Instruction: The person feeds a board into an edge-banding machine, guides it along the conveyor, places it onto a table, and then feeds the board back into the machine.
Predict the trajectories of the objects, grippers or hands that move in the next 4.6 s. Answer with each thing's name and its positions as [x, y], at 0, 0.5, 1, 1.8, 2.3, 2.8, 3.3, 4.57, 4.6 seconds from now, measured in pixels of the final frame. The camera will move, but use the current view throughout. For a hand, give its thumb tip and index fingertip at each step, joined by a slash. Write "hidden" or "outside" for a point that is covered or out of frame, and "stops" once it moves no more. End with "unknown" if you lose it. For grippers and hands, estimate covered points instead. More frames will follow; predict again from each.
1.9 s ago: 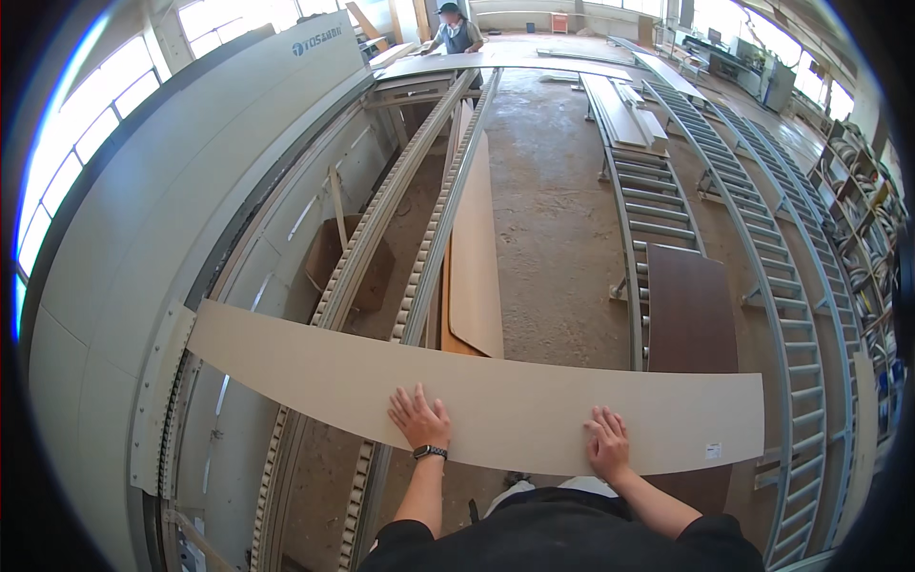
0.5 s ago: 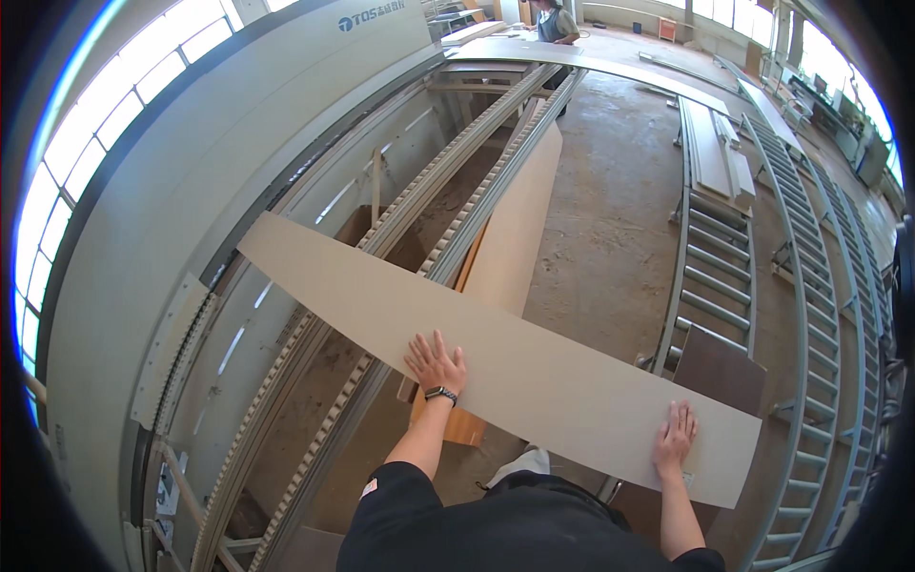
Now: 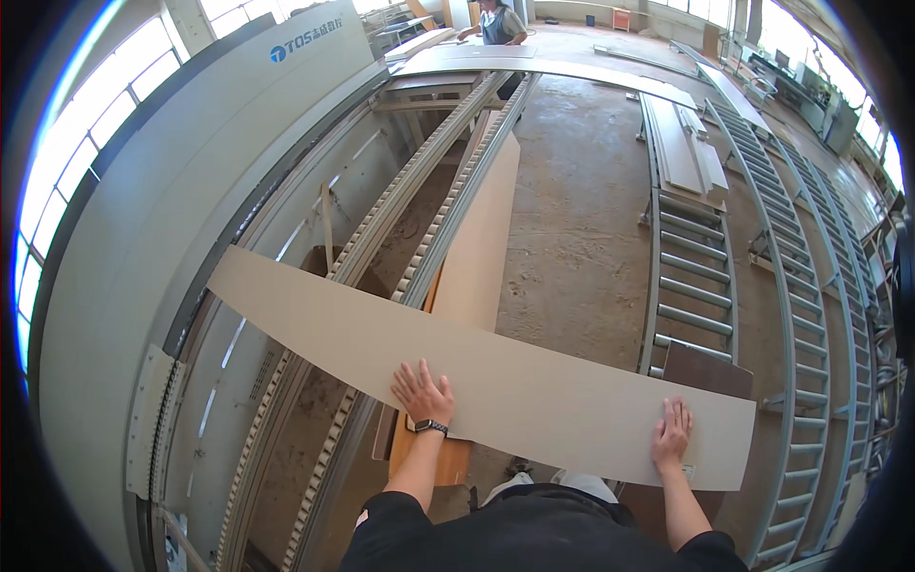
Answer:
long beige board: [479, 383] [500, 341] [507, 284] [509, 227] [539, 208] [540, 175] [535, 162] [569, 136] [567, 138]
left hand: [441, 382]/[418, 362] [447, 331]/[430, 316] [467, 285]/[453, 271] [502, 233]/[493, 220] [521, 216]/[505, 204] [528, 193]/[530, 210] [542, 167]/[547, 185] [572, 152]/[571, 157] [575, 160]/[575, 164]
right hand: [661, 427]/[667, 404] [663, 377]/[668, 353] [671, 327]/[673, 306] [680, 269]/[678, 251] [671, 237]/[671, 221] [671, 209]/[669, 195] [721, 210]/[725, 205] [713, 160]/[717, 173] [714, 161]/[717, 173]

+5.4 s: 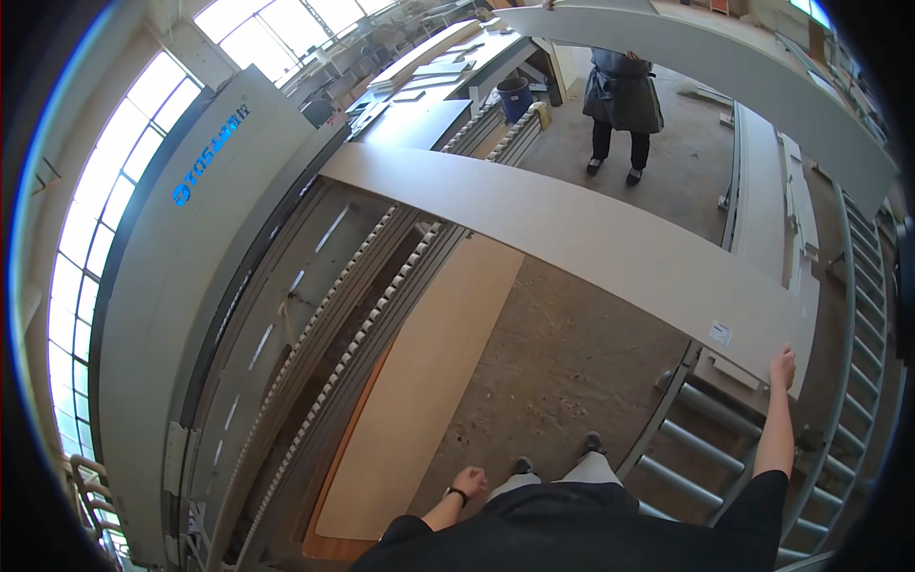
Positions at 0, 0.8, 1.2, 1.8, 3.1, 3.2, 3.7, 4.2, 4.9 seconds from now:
long beige board: [569, 232] [584, 224] [551, 285] [490, 368] [313, 524] [308, 528] outside outside outside
left hand: [480, 476]/[481, 475] [480, 465]/[485, 467] [585, 415]/[585, 416] [524, 521]/[530, 525] outside outside outside outside outside
right hand: [789, 346]/[783, 357] [778, 370]/[772, 381] [696, 479]/[691, 482] [568, 552]/[565, 545] [334, 511]/[343, 507] [324, 520]/[333, 516] [305, 569]/[311, 569] outside outside

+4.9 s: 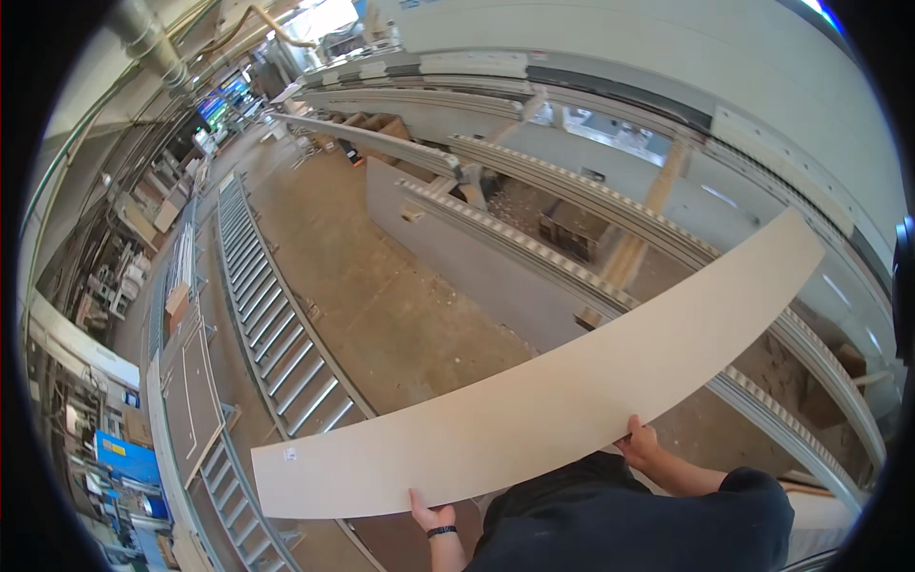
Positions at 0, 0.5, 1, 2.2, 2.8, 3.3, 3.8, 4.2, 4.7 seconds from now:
long beige board: [558, 408] [428, 310] [377, 255] [299, 183] [280, 161] [271, 156] [257, 151] [253, 148] [247, 145]
left hand: [413, 487]/[418, 476] [321, 371]/[335, 361] [284, 306]/[300, 300] [259, 204]/[270, 204] [257, 180]/[266, 180] [248, 167]/[255, 169] [239, 161]/[244, 163] [235, 162]/[239, 163] [234, 153]/[237, 155]
right hand: [635, 415]/[624, 420] [511, 314]/[503, 324] [422, 253]/[419, 264] [326, 180]/[327, 185] [299, 139]/[301, 136] [295, 136]/[301, 137] [277, 133]/[282, 135] [267, 132]/[271, 134] [260, 131]/[263, 132]

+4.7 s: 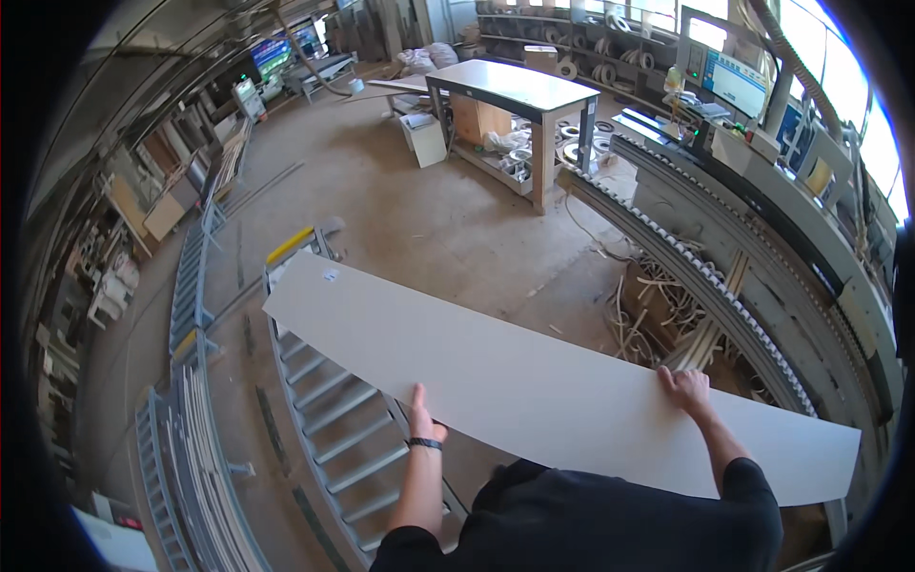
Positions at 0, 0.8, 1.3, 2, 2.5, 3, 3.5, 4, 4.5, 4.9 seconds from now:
long beige board: [550, 402] [473, 200] [452, 139] [454, 101] [446, 89] [471, 97] [484, 109] [490, 89] [514, 96] [521, 90]
left hand: [416, 385]/[431, 382] [435, 203]/[442, 209] [428, 143]/[432, 151] [432, 107]/[435, 113] [413, 90]/[418, 96] [406, 95]/[411, 101] [405, 93]/[409, 100] [416, 96]/[415, 103] [491, 87]/[493, 83] [537, 92]/[541, 87]
right hand: [664, 372]/[679, 391] [552, 192]/[567, 213] [509, 136]/[518, 151] [488, 90]/[494, 99] [464, 77]/[468, 85] [457, 74]/[463, 81] [457, 71]/[461, 74] [489, 88]/[495, 88] [524, 103]/[532, 104] [555, 109]/[562, 111]

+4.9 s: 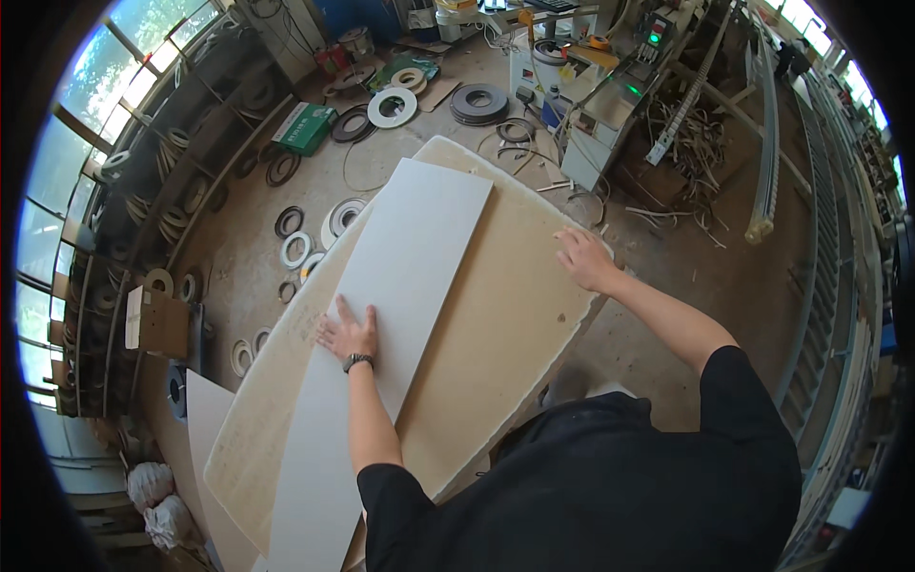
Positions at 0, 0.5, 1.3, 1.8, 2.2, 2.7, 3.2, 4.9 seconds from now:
long beige board: [357, 365] [435, 350] [450, 356] [456, 361] [441, 384] [404, 447] [374, 490] [427, 468]
left hand: [369, 318]/[337, 307] [423, 348]/[387, 342] [440, 336]/[405, 332] [429, 341]/[400, 334] [426, 349]/[398, 351] [458, 386]/[427, 375] [365, 546]/[373, 548] [322, 548]/[307, 545]
right hand: [561, 251]/[558, 233] [504, 199]/[503, 195] [523, 117]/[519, 120] [603, 171]/[601, 170] [689, 171]/[678, 149] [560, 282]/[537, 265] [484, 418]/[457, 416] [462, 492]/[460, 491]

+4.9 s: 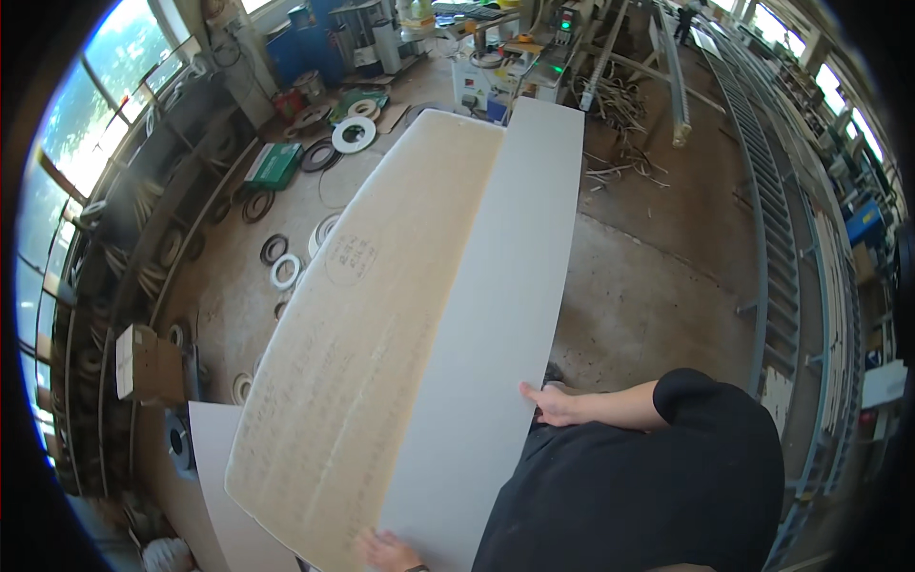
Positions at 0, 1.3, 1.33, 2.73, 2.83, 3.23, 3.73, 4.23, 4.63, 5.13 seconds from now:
long beige board: [479, 379] [550, 369] [564, 370] [771, 283] [777, 265] [802, 217] [825, 145] [729, 82] [658, 96] [640, 106]
left hand: [382, 534]/[364, 538] outside outside [757, 314]/[747, 326] [760, 296]/[750, 304] [779, 239]/[776, 235] [803, 183]/[801, 175] [758, 153]/[751, 144] [727, 167]/[723, 167] [593, 63]/[594, 70]
right hand: [523, 386]/[517, 397] [585, 403]/[567, 411] [594, 404]/[575, 412] [804, 228]/[800, 226] [806, 221]/[803, 219] [826, 191]/[822, 189] [844, 134]/[835, 129] [761, 81]/[754, 83] [702, 110]/[702, 120] [702, 125]/[710, 141]

